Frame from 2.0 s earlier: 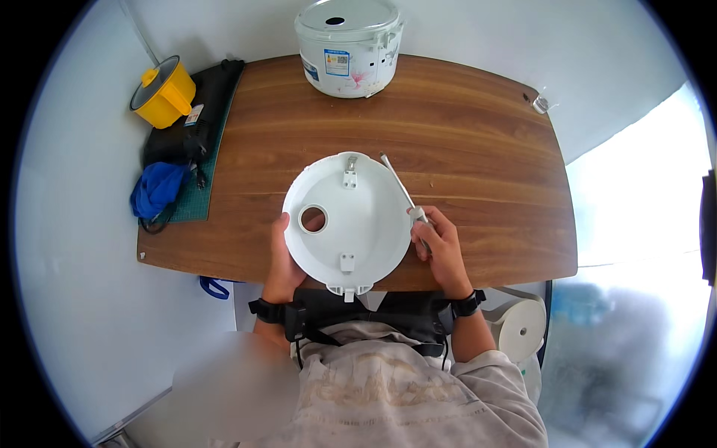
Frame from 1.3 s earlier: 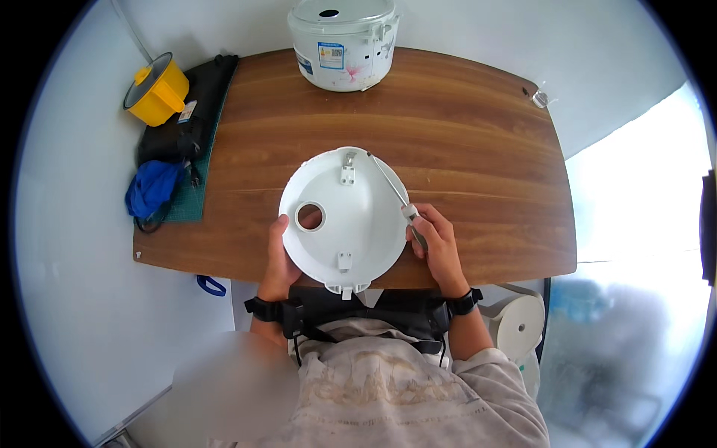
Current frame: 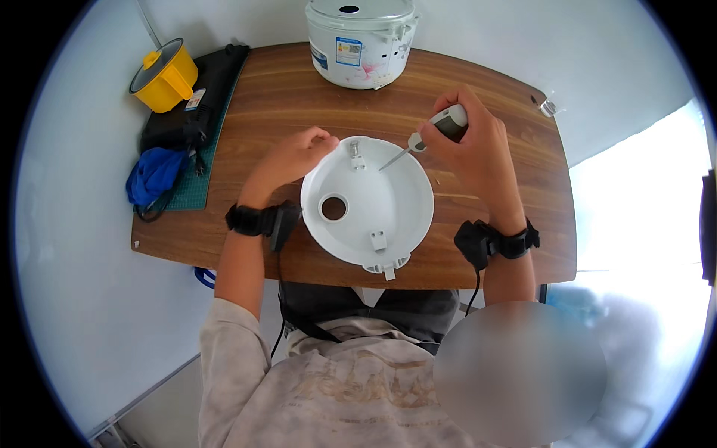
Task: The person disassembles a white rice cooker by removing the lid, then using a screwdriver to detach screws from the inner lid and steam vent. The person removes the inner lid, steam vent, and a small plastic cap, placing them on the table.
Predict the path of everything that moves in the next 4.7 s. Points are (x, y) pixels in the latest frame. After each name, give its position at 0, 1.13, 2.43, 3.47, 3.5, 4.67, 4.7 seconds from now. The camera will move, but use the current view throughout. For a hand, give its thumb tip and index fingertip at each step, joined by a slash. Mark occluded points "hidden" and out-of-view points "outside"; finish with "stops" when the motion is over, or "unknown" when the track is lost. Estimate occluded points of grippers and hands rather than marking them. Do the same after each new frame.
white plastic outer lid: (367, 202) (378, 207) (375, 218) (374, 227) (374, 227) (369, 240) (368, 240)
grey-handled screwdriver: (419, 140) (394, 149) (408, 172) (419, 192) stops
left hand: (335, 138)/(327, 143) (334, 180)/(340, 158) (337, 182)/(335, 163) (347, 203)/(335, 168) (346, 203)/(335, 168) (341, 213)/(335, 180) (340, 214)/(335, 181)
right hand: (422, 125)/(441, 114) (392, 145)/(411, 124) (421, 173)/(434, 149) (433, 198)/(451, 178) (434, 198)/(452, 178) (451, 202)/(451, 178) (450, 202)/(451, 179)

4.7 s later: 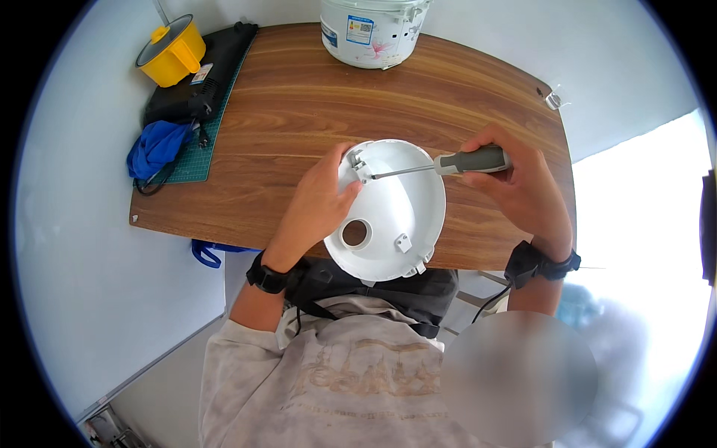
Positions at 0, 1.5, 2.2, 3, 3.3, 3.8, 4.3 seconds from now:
white plastic outer lid: (384, 211) (375, 210) (371, 207) (367, 203) stops
grey-handled screwdriver: (444, 165) (427, 179) (411, 190) (415, 193) (433, 194) (448, 233) (442, 235)
left hand: (357, 184)/(353, 151) (351, 181)/(343, 146) (345, 178)/(336, 146) (339, 176)/(332, 141) (337, 172)/(327, 142) stops
right hand: (469, 174)/(471, 152) (450, 193)/(451, 175) (422, 205)/(437, 186) (432, 211)/(437, 191) (450, 214)/(456, 189) (463, 242)/(467, 228) (458, 244)/(459, 231)

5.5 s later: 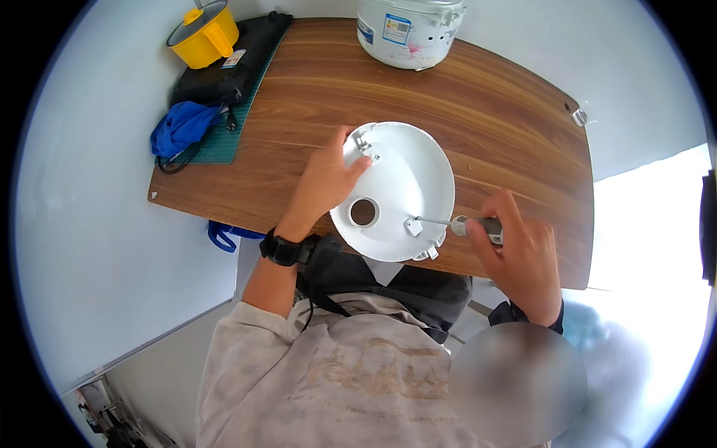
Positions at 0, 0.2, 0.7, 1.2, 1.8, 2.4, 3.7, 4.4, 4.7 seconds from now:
white plastic outer lid: (392, 192) (393, 191) (399, 193) (404, 190) (427, 178) (430, 184) (397, 174) (339, 135) (337, 138)
grey-handled screwdriver: (458, 225) (460, 226) (484, 222) (544, 203) (522, 215) (489, 259) (440, 227) (466, 176) (473, 167)
left hand: (368, 159)/(356, 134) (369, 159)/(354, 134) (372, 160)/(359, 137) (372, 153)/(363, 130) (373, 154)/(358, 125) (339, 142)/(362, 129) (341, 150)/(341, 143) (290, 131)/(293, 128) (295, 135)/(294, 125)
right hand: (470, 224)/(488, 220) (474, 240)/(483, 224) (504, 237)/(517, 217) (542, 219)/(539, 206) (489, 205)/(494, 180) (488, 227)/(488, 209) (442, 217)/(429, 195) (454, 174)/(461, 143) (462, 163)/(470, 136)

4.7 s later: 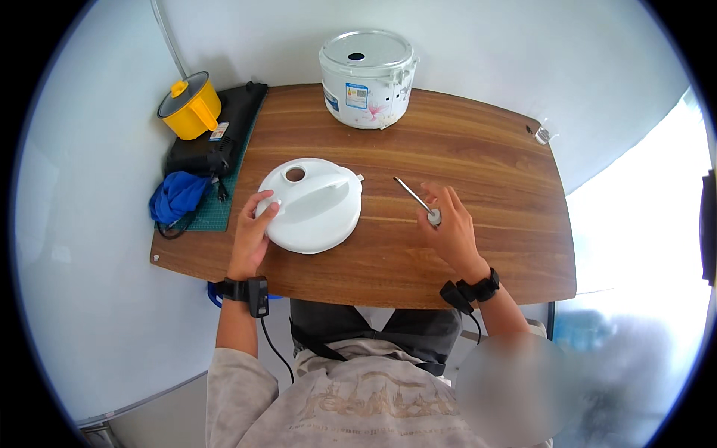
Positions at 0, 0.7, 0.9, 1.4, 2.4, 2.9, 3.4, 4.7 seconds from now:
white plastic outer lid: (310, 205) (312, 205) (313, 206) (316, 185) stops
grey-handled screwdriver: (432, 214) (449, 96) (447, 82) (443, 61) (426, 83) (451, 86) (501, 103) (508, 101)
white rice cooker body: (367, 87) (367, 87) (367, 87) (367, 87) (366, 88) (369, 85) (405, 93) (413, 99)
dimpled metal inner lid: (367, 49) (367, 49) (367, 49) (367, 49) (367, 55) (372, 56) (412, 67) (416, 79)
left hand: (275, 203)/(273, 193) (284, 220)/(278, 205) (285, 223)/(279, 209) (291, 113)/(293, 121) (317, 55)/(327, 66) (314, 53)/(330, 71) (344, 63)/(361, 74) (344, 73)/(346, 76)
right hand: (422, 212)/(426, 187) (432, 99)/(429, 98) (429, 83)/(428, 85) (425, 55)/(427, 67) (401, 90)/(414, 70) (423, 94)/(437, 74) (470, 116)/(482, 86) (485, 109)/(487, 88)

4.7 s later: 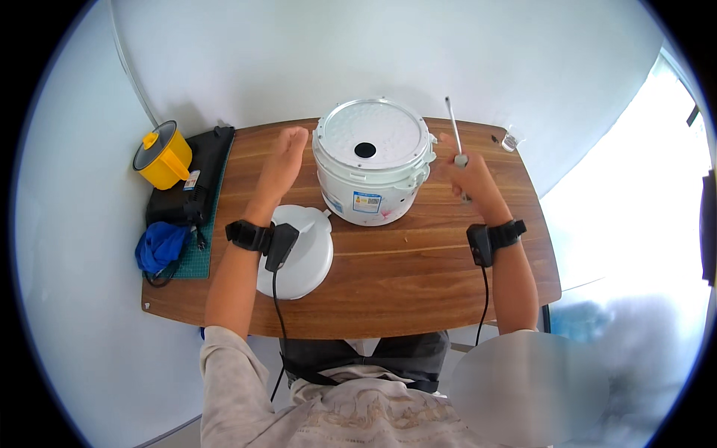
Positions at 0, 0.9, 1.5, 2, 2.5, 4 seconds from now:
grey-handled screwdriver: (460, 157) (455, 129) (476, 132) (496, 289) (461, 302) (402, 298)
dimpled metal inner lid: (373, 136) (375, 137) (372, 129) (382, 285) (391, 310) (390, 308)
left hand: (302, 131)/(302, 128) (321, 130)/(316, 124) (310, 113)/(302, 98) (321, 279)/(321, 248) (352, 299)/(353, 276) (357, 309)/(358, 274)
right hand: (438, 167)/(441, 141) (437, 131)/(427, 131) (459, 142)/(441, 124) (474, 299)/(458, 281) (461, 321)/(462, 299) (414, 304)/(424, 284)

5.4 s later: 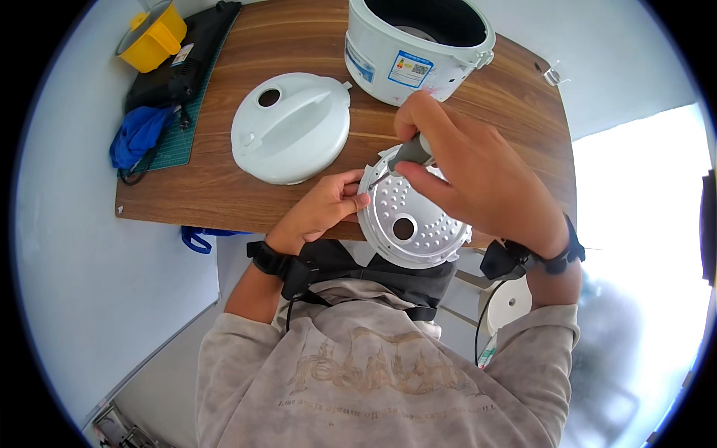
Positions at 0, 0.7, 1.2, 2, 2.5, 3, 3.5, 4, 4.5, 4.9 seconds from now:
grey-handled screwdriver: (401, 162) (398, 165) (406, 149) (406, 159) (407, 143) (404, 153) (398, 155) (403, 160) (401, 165) (403, 148)
right hand: (400, 168)/(416, 136) (393, 168)/(409, 138) (386, 152)/(405, 127) (400, 155)/(417, 129) (402, 141)/(415, 118) (403, 126)/(426, 111) (398, 141)/(410, 109) (398, 141)/(421, 117) (399, 167)/(412, 134) (392, 156)/(406, 131)

